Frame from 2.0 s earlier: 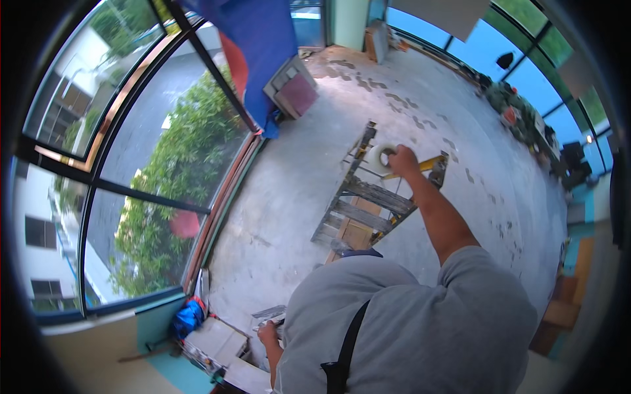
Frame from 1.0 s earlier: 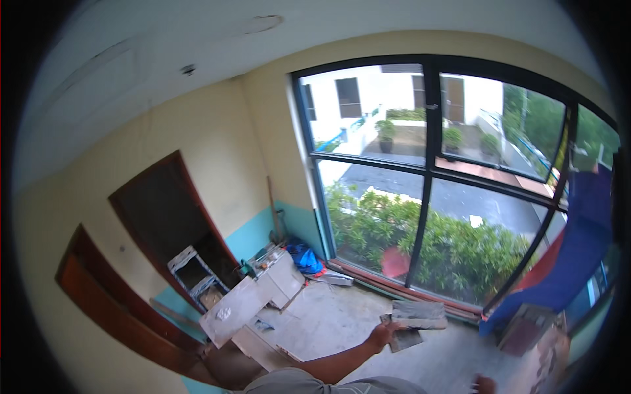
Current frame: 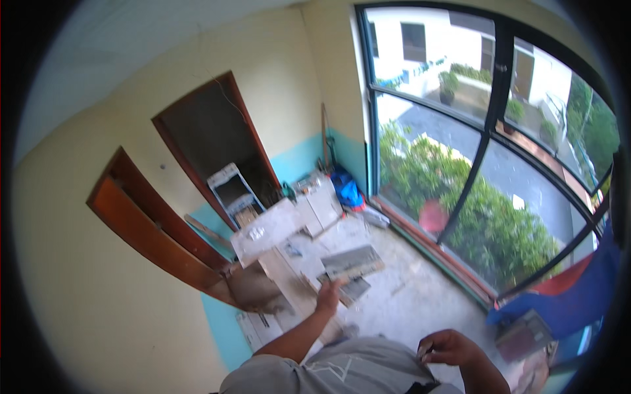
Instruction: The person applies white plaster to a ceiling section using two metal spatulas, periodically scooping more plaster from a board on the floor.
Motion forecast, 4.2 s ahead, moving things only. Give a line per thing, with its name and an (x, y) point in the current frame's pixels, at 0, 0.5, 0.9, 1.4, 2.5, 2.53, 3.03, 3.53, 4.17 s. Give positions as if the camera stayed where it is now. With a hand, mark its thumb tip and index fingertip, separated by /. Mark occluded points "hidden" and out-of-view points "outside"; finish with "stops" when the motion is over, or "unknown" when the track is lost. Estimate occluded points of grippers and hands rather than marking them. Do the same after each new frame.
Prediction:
large metal spatula with wooden grip: (352, 264) (345, 267) (335, 261) (323, 270) (334, 275) (334, 275) (338, 278) (358, 256) (367, 220)
small metal spatula with wooden grip: (351, 290) (343, 288) (335, 281) (323, 290) (331, 294) (331, 295) (340, 288) (350, 281) (364, 252)
left hand: (337, 280)/(338, 282) (328, 279)/(330, 279) (318, 271)/(320, 272) (307, 281)/(309, 282) (317, 284)/(319, 285) (317, 284)/(319, 285) (321, 285)/(323, 286) (334, 269)/(340, 268) (342, 238)/(348, 237)
right hand: (424, 364)/(420, 362) outside/(393, 386) (407, 363)/(395, 355) (408, 393)/(406, 393) (398, 393)/outside (398, 393)/outside outside (410, 328)/(412, 325) (364, 262)/(363, 259)

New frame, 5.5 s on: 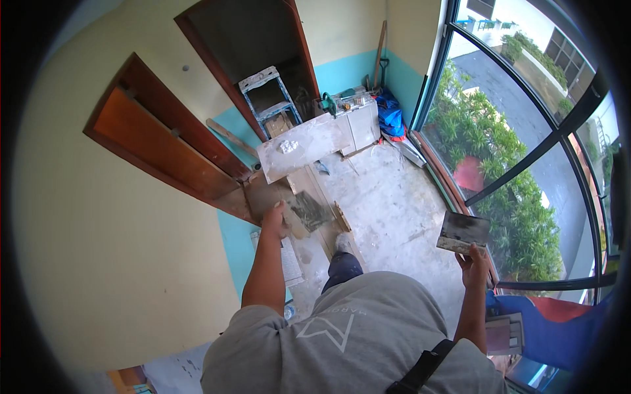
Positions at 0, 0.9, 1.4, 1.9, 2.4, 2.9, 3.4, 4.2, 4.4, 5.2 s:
large metal spatula with wooden grip: (307, 214) (287, 192) (279, 199) (277, 179) (274, 147) (269, 150) (266, 149) (284, 146) stops
small metal spatula with wooden grip: (463, 233) (433, 193) (430, 228) (426, 253) (388, 183) (403, 217) (388, 181) (340, 160) (337, 156) (314, 154)
left hand: (279, 199)/(289, 202) (290, 189)/(283, 186) (281, 195)/(272, 197) (277, 177)/(271, 178) (275, 144)/(270, 146) (268, 149)/(261, 149) (265, 148)/(259, 148) (284, 149)/(280, 151) (283, 152)/(281, 154) (289, 149)/(286, 151)
right hand: (473, 245)/(473, 238) (433, 183)/(437, 189) (435, 236)/(439, 243) (417, 256)/(421, 261) (390, 176)/(398, 183) (400, 210)/(408, 216) (389, 173)/(396, 182) (345, 154)/(346, 160) (342, 152)/(342, 156) (316, 152)/(317, 155)

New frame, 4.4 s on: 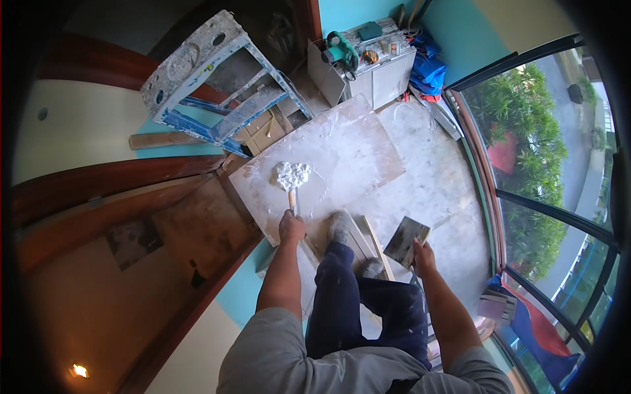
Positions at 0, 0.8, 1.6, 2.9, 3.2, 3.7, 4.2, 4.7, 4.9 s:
large metal spatula with wooden grip: (294, 201) (292, 172) (323, 177) (279, 163) (293, 160) outside hidden hidden hidden
small metal spatula with wooden grip: (406, 242) (346, 191) (339, 185) (335, 168) (369, 183) (561, 324) hidden hidden hidden
left hand: (297, 215)/(291, 214) (297, 182)/(291, 183) (320, 190)/(314, 186) (285, 181)/(277, 167) (288, 182)/(284, 163) outside unknown
right hand: (416, 239)/(413, 238) (350, 190)/(351, 190) (342, 184)/(345, 185) (351, 155)/(339, 153) (390, 168)/(374, 164) (590, 313)/(580, 287) unknown

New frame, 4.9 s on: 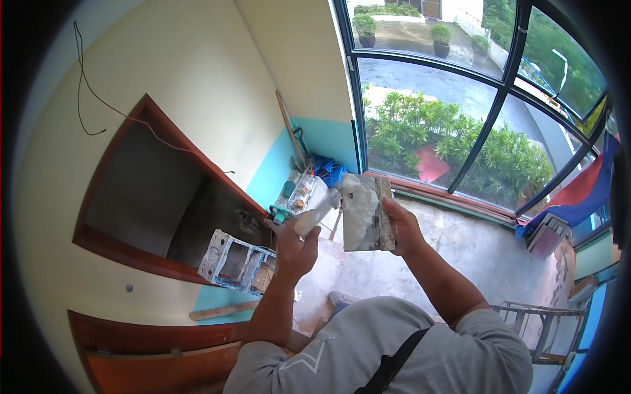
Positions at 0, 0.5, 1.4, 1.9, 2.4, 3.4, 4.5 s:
large metal spatula with wooden grip: (317, 214) (303, 199) (311, 174) (351, 208) (350, 181) (338, 128) hidden
small metal spatula with wooden grip: (368, 213) (378, 195) (403, 190) (408, 192) (431, 190) (420, 204) (452, 228)
left hand: (314, 229)/(312, 217) (309, 220)/(306, 209) (319, 195)/(315, 185) (352, 215)/(353, 204) (345, 185)/(340, 167) (322, 139)/(310, 135) unknown
right hand: (387, 199)/(369, 201) (400, 187)/(381, 185) (427, 189)/(412, 180) (434, 192)/(420, 179) (455, 197)/(446, 185) (443, 197)/(424, 185) (471, 231)/(459, 218)

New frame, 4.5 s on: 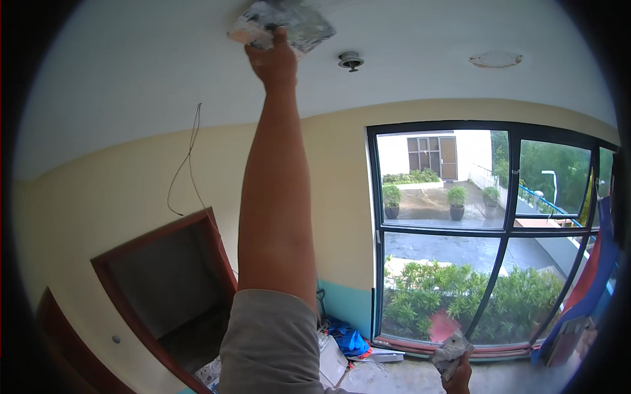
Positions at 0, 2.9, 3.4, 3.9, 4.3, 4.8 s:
large metal spatula with wooden grip: (282, 26) (287, 25) (239, 44) (305, 1) outside (379, 309)
small metal spatula with wooden grip: (452, 355) hidden hidden (459, 363) (459, 359) (435, 342)
left hand: (283, 30)/(257, 34) (288, 27)/(258, 42) (246, 47)/(221, 68) (282, 17)/(265, 13) outside/(149, 11) (373, 291)/(379, 296)

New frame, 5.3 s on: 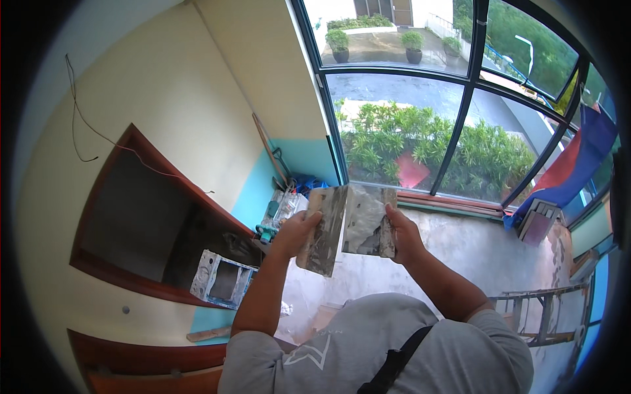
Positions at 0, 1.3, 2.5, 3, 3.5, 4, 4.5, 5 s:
large metal spatula with wooden grip: (322, 230) (139, 90) hidden hidden hidden hidden hidden hidden
small metal spatula with wooden grip: (370, 222) (375, 225) (402, 234) (402, 233) (408, 233) (415, 236) (410, 234) (397, 231)
left hand: (319, 218)/(315, 217) (145, 99)/(106, 112) unknown
right hand: (389, 206)/(372, 208) (394, 211)/(376, 211) (427, 228)/(418, 232) (421, 227)/(417, 235) (429, 228)/(421, 236) (428, 240)/(425, 237) (418, 240)/(422, 231) (412, 227)/(404, 228)

